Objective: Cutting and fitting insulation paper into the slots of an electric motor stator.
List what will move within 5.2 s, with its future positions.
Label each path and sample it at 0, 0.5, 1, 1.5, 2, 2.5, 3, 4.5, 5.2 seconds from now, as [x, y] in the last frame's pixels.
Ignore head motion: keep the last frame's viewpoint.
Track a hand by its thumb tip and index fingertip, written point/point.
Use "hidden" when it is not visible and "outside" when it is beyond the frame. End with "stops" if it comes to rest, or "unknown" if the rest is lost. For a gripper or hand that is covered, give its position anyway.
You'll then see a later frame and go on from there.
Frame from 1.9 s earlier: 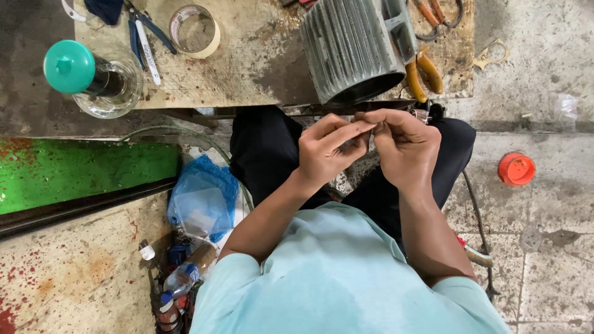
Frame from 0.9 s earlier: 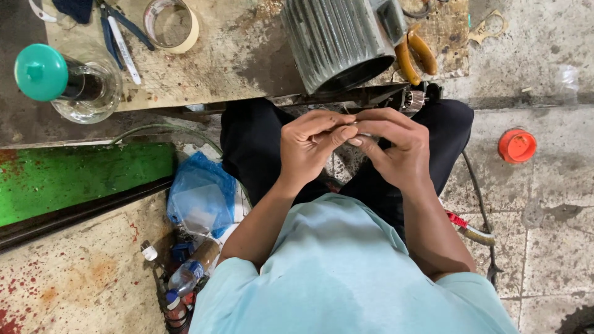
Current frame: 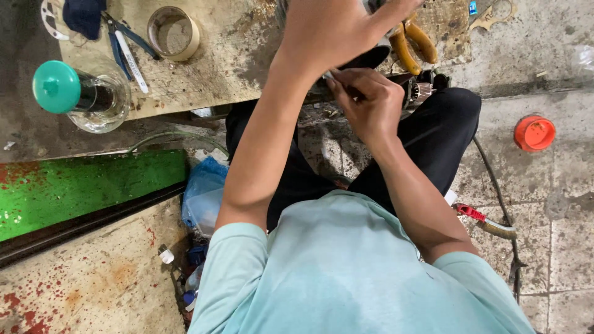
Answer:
gray finned motor stator: [339, 32] [337, 23] [316, 35] [315, 34] [318, 25] [319, 26] [320, 25] [359, 10] [350, 28]
yellow-handled long-nose pliers: [406, 37] [406, 37] [406, 37] [406, 37] [406, 37] [406, 37] [406, 37] outside [444, 36]
left hand: outside/[386, 8] [398, 14]/[380, 5] [345, 35]/[326, 30] [337, 41]/[322, 37] [346, 31]/[330, 27] [347, 33]/[330, 27] [352, 31]/[333, 25] [313, 73]/[297, 27] [297, 53]/[286, 14]
right hand: [333, 81]/[337, 73] [334, 86]/[338, 64] [325, 86]/[336, 78] [326, 100]/[335, 76] [329, 96]/[335, 70] [334, 82]/[333, 66] [337, 72]/[346, 66] [446, 15]/outside [435, 56]/[470, 23]

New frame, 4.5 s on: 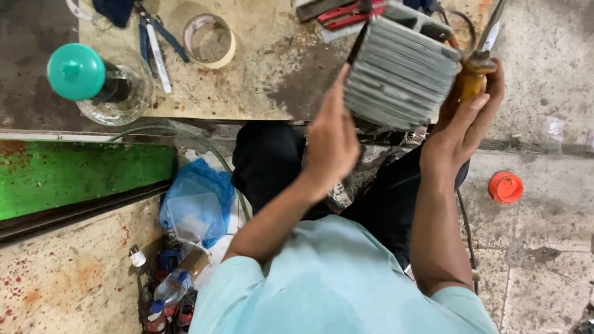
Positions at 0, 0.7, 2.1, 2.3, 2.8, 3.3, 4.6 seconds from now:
gray finned motor stator: [401, 70] [391, 83] stops
yellow-handled long-nose pliers: [477, 67] [471, 108] [439, 161] [440, 163] [447, 170] [460, 176] [444, 176]
small folded white insulation paper: [340, 32] [338, 43] [409, 174] [409, 174] [416, 171] [444, 180] [430, 175]
left hand: [342, 112]/[341, 72] [327, 88]/[324, 51] [392, 175]/[399, 157] [403, 187]/[405, 155] [396, 158]/[395, 158] [426, 176]/[430, 163] [416, 174]/[418, 162]
right hand: [486, 98]/[495, 60] [457, 122]/[491, 100] [411, 166]/[408, 173] [415, 163]/[412, 174] [427, 162]/[419, 163] [437, 171]/[429, 178] [421, 164]/[421, 167]

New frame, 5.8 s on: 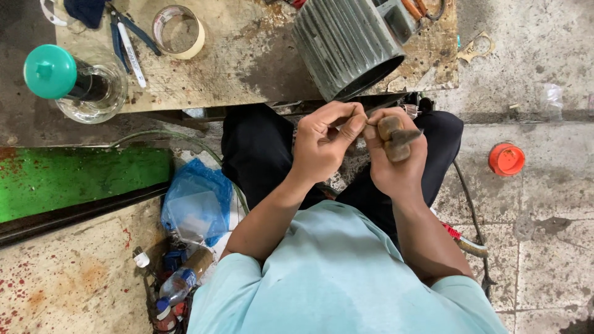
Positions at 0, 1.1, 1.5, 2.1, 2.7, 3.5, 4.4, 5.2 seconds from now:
yellow-handled long-nose pliers: [395, 138] [383, 139] [407, 133] [401, 137] [409, 128] [404, 140] [387, 144] [389, 137]
left hand: [362, 117]/[366, 119] [361, 117]/[363, 104] [369, 120]/[363, 112] [362, 123]/[366, 116] [364, 128]/[367, 116] [367, 122]/[374, 123] [363, 121]/[365, 108] [358, 117]/[360, 106]
right hand: [369, 121]/[369, 124] [362, 140]/[362, 127] [374, 130]/[378, 134] [369, 121]/[370, 123] [374, 120]/[376, 127] [375, 128]/[382, 141] [363, 146]/[357, 136] [370, 141]/[363, 122]

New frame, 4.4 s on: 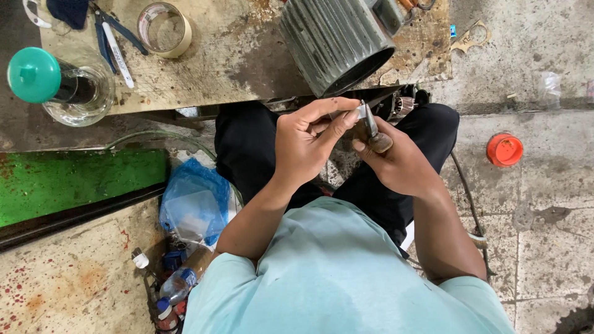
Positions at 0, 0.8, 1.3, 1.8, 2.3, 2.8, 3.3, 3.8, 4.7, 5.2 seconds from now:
yellow-handled long-nose pliers: [378, 139] [379, 132] [427, 89] [402, 49] stops
small folded white insulation paper: [361, 110] [356, 110] [338, 112] [373, 125] [377, 110] [389, 113] [385, 97] [371, 108] [373, 112] [378, 108]
left hand: [352, 117]/[353, 103] [347, 113]/[349, 102] [332, 116]/[340, 97] [363, 114]/[370, 96] [376, 115]/[380, 98] [381, 117]/[389, 109] [375, 108]/[381, 99] [367, 116]/[356, 99] [370, 122]/[370, 109] [369, 119]/[374, 107]
right hand: [354, 142]/[348, 132] [361, 137]/[354, 117] [419, 98]/[454, 67] [368, 119]/[370, 115] [380, 102]/[386, 98] [392, 106]/[388, 99] [388, 94]/[379, 85] [379, 101]/[377, 97] [377, 108]/[371, 100] [378, 100]/[372, 100]

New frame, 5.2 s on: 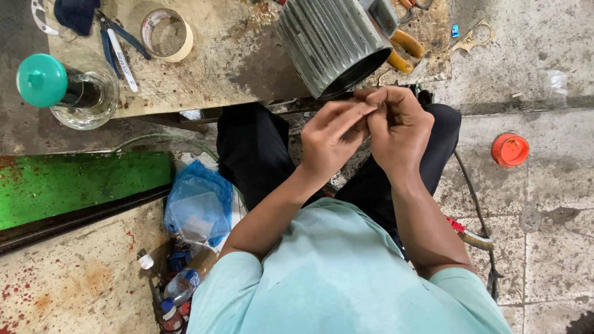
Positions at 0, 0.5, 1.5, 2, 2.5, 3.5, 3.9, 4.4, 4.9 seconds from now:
small folded white insulation paper: [375, 108] [361, 112] hidden hidden hidden hidden hidden hidden hidden
left hand: [366, 119]/[371, 107] [358, 116]/[351, 99] [334, 98]/[278, 37] [340, 94]/[286, 25] [338, 94]/[289, 30] [336, 94]/[288, 28] [338, 93]/[288, 28] [258, 25]/outside [270, 17]/outside
right hand: [375, 100]/[369, 100] [351, 123]/[357, 107] [353, 72]/[351, 69] [354, 72]/[352, 65] [349, 77]/[356, 62] [348, 82]/[353, 66] [349, 81]/[355, 65] [382, 85]/[404, 65] [384, 56]/[400, 36]

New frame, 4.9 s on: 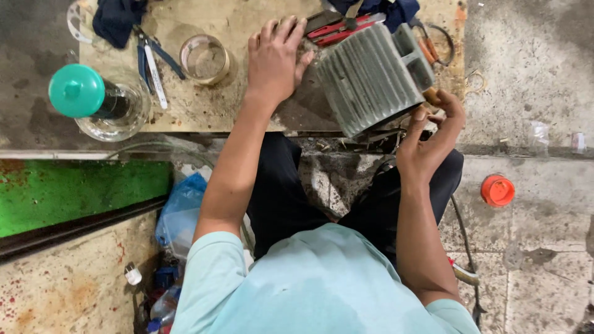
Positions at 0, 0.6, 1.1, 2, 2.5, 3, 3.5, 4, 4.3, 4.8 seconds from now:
small flat white insulation paper: hidden hidden [295, 107] [292, 105] [292, 105] [416, 163] [499, 128] [487, 132] [487, 138] [466, 193]
long white insulation paper strip: hidden hidden hidden hidden hidden hidden [438, 103] [408, 97] [504, 92] [532, 133]
steel try square with dark handle: [321, 20] [321, 20] [321, 20] [273, 19] [253, 59] stops
left hand: [307, 51]/[301, 18] [302, 92]/[287, 45] [316, 134]/[296, 97] [265, 32]/[285, 1] [310, 114]/[311, 73] [428, 163]/[441, 162] [510, 123]/[534, 112] [518, 111]/[522, 105] [516, 116]/[509, 118] [523, 173]/[509, 173]
right hand: [422, 106]/[440, 91] [410, 118]/[424, 98] [415, 127]/[434, 108] [409, 106]/[414, 88] [404, 119]/[419, 97] [461, 165]/[460, 152] [445, 117]/[451, 109] [427, 106]/[421, 108] [492, 119]/[490, 118] [473, 191]/[476, 189]

